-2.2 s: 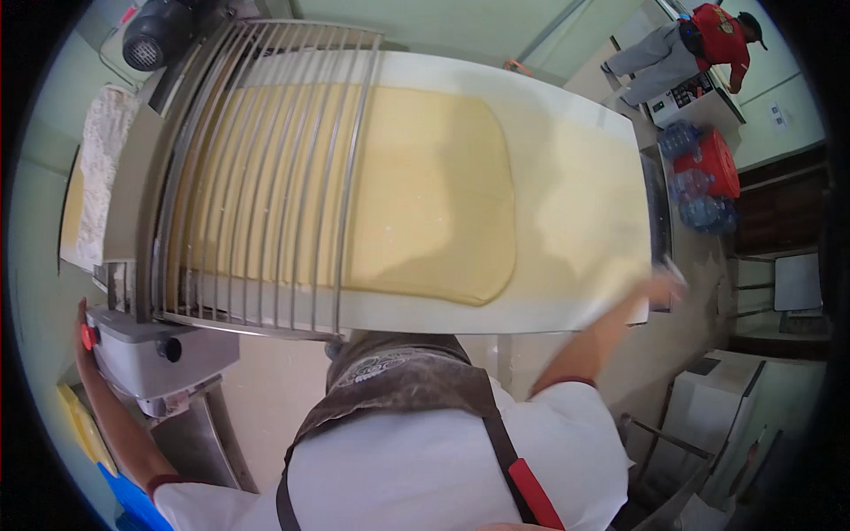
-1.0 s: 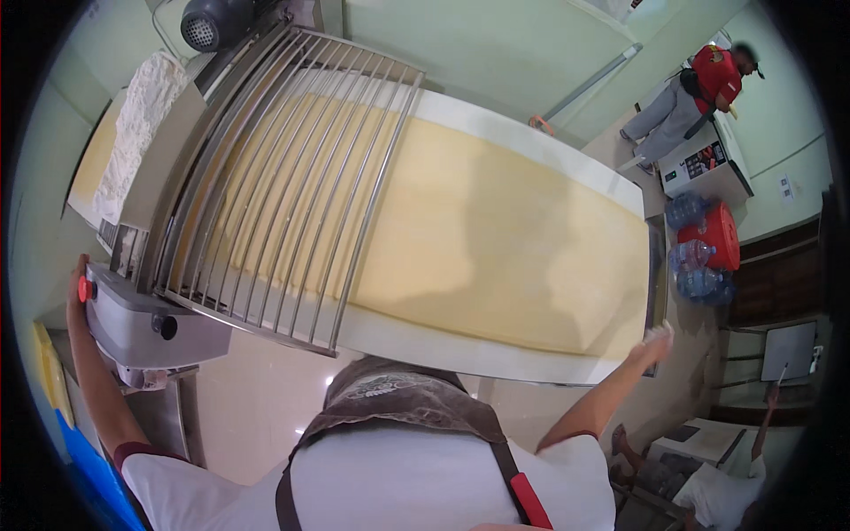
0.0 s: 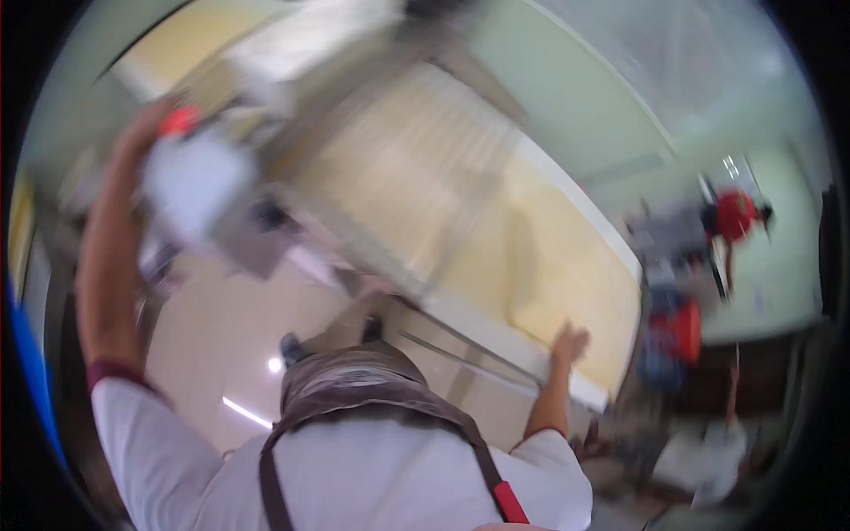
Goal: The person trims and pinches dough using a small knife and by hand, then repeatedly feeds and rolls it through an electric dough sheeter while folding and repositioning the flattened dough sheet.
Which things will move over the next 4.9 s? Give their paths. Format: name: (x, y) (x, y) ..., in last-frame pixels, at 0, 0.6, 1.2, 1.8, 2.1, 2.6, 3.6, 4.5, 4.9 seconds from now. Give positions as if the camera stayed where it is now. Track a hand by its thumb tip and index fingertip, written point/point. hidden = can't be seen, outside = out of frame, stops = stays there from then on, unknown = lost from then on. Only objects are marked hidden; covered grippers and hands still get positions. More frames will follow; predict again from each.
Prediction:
large yellow dough sheet: (571, 272) (521, 288) (506, 255) (505, 240) (509, 250) (474, 235) (379, 173) (379, 173) (210, 61)
gray sheeter adjustment lever: hidden (192, 245) (189, 247) (155, 247) (171, 272) (171, 272) (171, 272) (171, 272) hidden
left hand: (185, 116)/(180, 118) (202, 266)/(196, 264) (195, 268)/(187, 263) (142, 251)/(134, 233) (93, 147)/(94, 133) (127, 114)/(131, 112) (174, 113)/(173, 102) (148, 125)/(166, 96) (133, 45)/(133, 43)
right hand: (569, 323)/(586, 332) (493, 266)/(521, 268) (477, 243)/(472, 236) (459, 234)/(477, 216) (536, 260)/(557, 253) (522, 216)/(539, 207) (478, 221)/(496, 200) (244, 173)/(304, 140) (142, 87)/(162, 77)

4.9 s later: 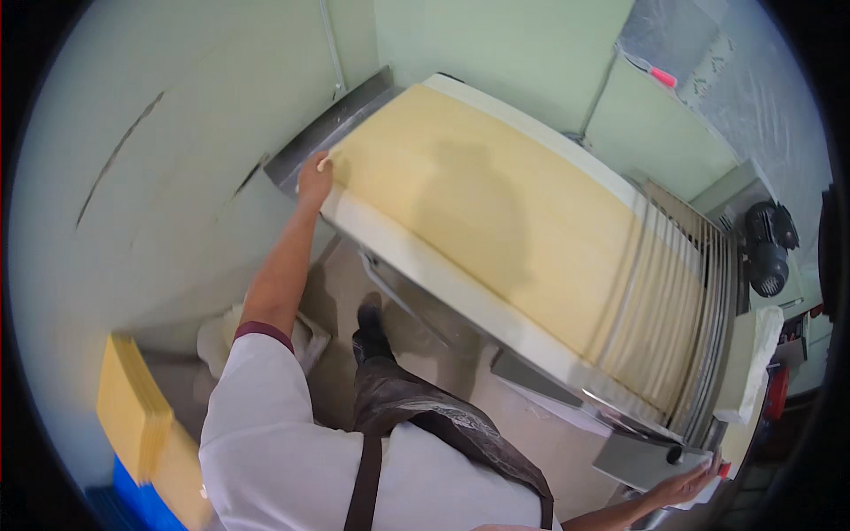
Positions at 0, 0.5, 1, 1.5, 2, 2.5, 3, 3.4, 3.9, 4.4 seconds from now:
large yellow dough sheet: (498, 226) (473, 223) (467, 206) (522, 238) (555, 277) (555, 272) (534, 260) (514, 245) (490, 240) (488, 227)
left hand: (330, 164)/(326, 158) (356, 142)/(366, 158) (394, 98)/(402, 91) (563, 172)/(569, 138) (643, 302)/(658, 274) (634, 299)/(649, 271) (583, 278)/(600, 257) (515, 226)/(535, 209) (520, 146)/(517, 141) (542, 159)/(530, 149)
right hand: (710, 460)/(721, 449) (462, 156)/(465, 145) (406, 120)/(406, 117) (530, 176)/(521, 164) (699, 442)/(714, 449) (674, 453)/(713, 446) (707, 480)/(718, 490) (708, 475)/(716, 480) (512, 252)/(551, 242) (494, 229)/(508, 230)

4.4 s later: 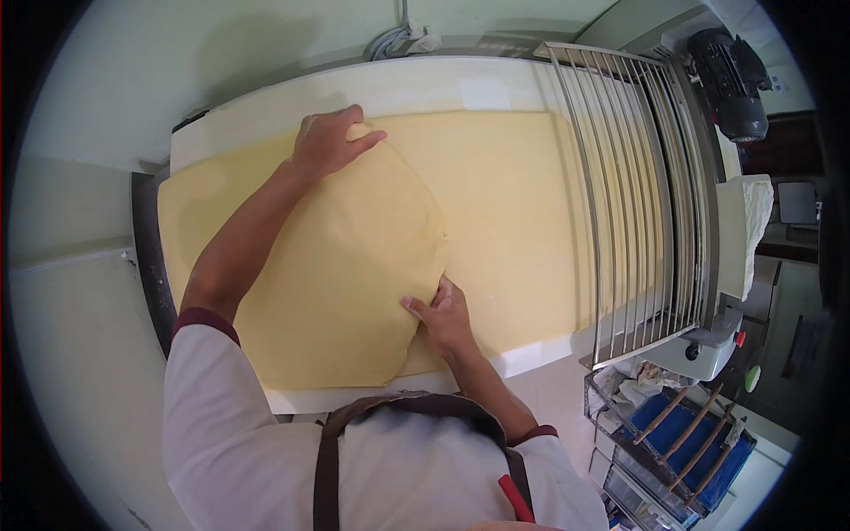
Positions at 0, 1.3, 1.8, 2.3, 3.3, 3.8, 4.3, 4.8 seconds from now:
large yellow dough sheet: (385, 246) (364, 278) (311, 305) (335, 277) (429, 246) (458, 240) (392, 239) (385, 249)
left hand: (383, 136)/(355, 127) (345, 116)/(333, 118) (276, 134)/(266, 128) (264, 131)/(247, 134) (451, 120)/(457, 93) (544, 127)/(535, 117) (497, 83)/(489, 94) (417, 152)/(422, 133)
right hand: (405, 298)/(415, 268) (385, 377)/(410, 354) (296, 382)/(306, 369) (280, 388)/(287, 372) (552, 336)/(583, 327) (563, 324)/(567, 313) (513, 373)/(508, 347) (507, 331)/(503, 310)

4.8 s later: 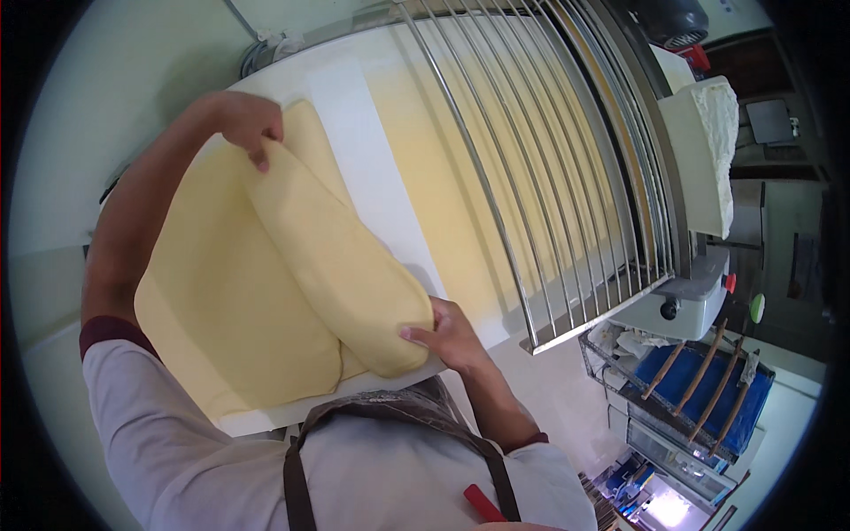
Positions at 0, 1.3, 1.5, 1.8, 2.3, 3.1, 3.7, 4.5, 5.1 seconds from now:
large yellow dough sheet: (279, 265) (269, 270) (271, 270) (269, 271) (270, 270) (266, 265) (266, 265) (260, 267) (257, 267)
left hand: (265, 167)/(273, 144) (327, 125)/(322, 119) (316, 134)/(312, 130) (321, 130)/(315, 127) (319, 125)/(311, 113) (398, 200)/(379, 153) (345, 233)/(305, 199) (327, 227)/(305, 227) (374, 185)/(344, 147)
right hand: (402, 332)/(398, 308) (409, 273)/(415, 218) (406, 273)/(409, 219) (401, 270)/(406, 217) (393, 268)/(406, 214) (417, 335)/(420, 283) (414, 344)/(414, 293) (397, 310)/(399, 265) (397, 276)/(405, 228)

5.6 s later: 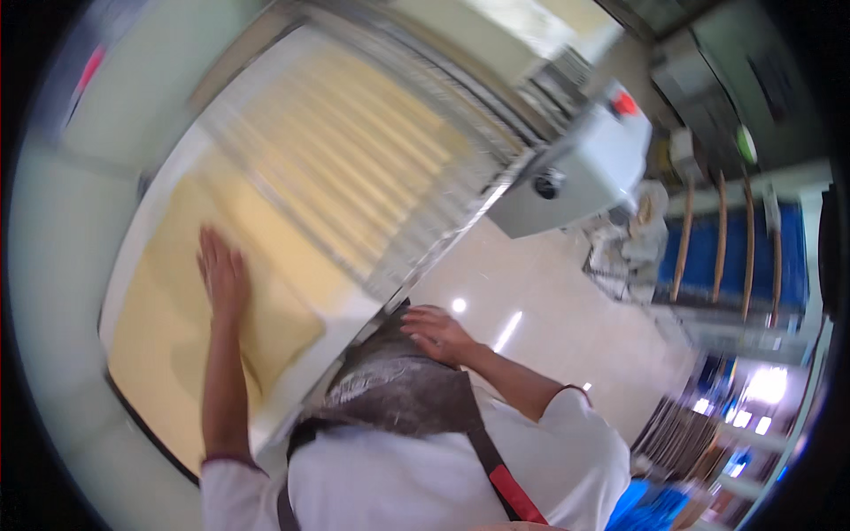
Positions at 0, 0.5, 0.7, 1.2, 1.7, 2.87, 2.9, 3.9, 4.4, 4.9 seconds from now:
small knife with orange handle: hidden hidden hidden hidden (213, 247) (238, 276) (238, 279) (202, 248) (207, 264) (224, 287)
trimmed dough strip: hidden hidden hidden hidden hidden hidden hidden (190, 268) (189, 272) (200, 302)
left hand: (231, 244)/(207, 223) (311, 314)/(271, 293) (302, 313)/(263, 291) (200, 267)/(180, 257) (193, 259)/(206, 252) (207, 283)/(185, 266) (202, 282)/(183, 267) (187, 259)/(187, 265) (184, 263)/(184, 269) (201, 301)/(194, 294)
right hand: (418, 326)/(405, 313) (436, 209)/(434, 201) (434, 212)/(433, 205) (546, 285)/(540, 277) (212, 279)/(214, 244) (224, 284)/(215, 272) (224, 287)/(215, 275) (201, 246)/(197, 248) (209, 265)/(209, 267) (225, 284)/(225, 287)

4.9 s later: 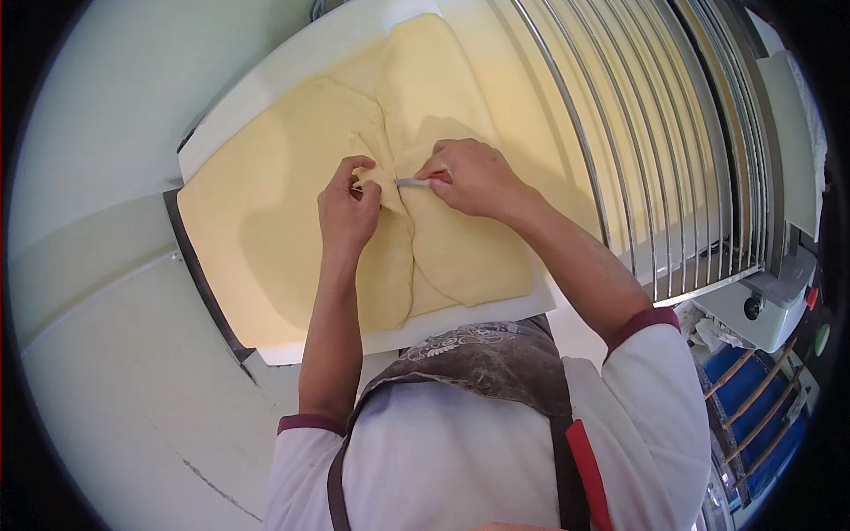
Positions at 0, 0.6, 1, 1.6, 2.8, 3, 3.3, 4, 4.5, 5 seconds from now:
small knife with orange handle: (428, 181) (437, 215) (472, 274) (525, 241) (401, 199) (444, 235) (459, 233) (424, 237) stops
trimmed dough strip: (377, 179) (378, 195) (379, 202) (441, 267) (398, 195) (396, 203) (363, 211) (316, 208) (375, 80) (378, 69)
left hand: (381, 180)/(370, 165) (385, 197)/(362, 177) (378, 202)/(357, 180) (441, 277)/(439, 248) (398, 197)/(394, 198) (389, 199)/(386, 199) (355, 205)/(358, 210) (303, 206)/(305, 192) (366, 91)/(367, 78) (415, 121)/(381, 83)
right hand: (434, 178)/(426, 180) (443, 216)/(436, 211) (486, 263)/(475, 255) (541, 245)/(535, 236) (426, 209)/(413, 190) (461, 239)/(447, 220) (476, 239)/(461, 218) (415, 192)/(397, 156) (375, 70)/(372, 64) (386, 57)/(374, 58)

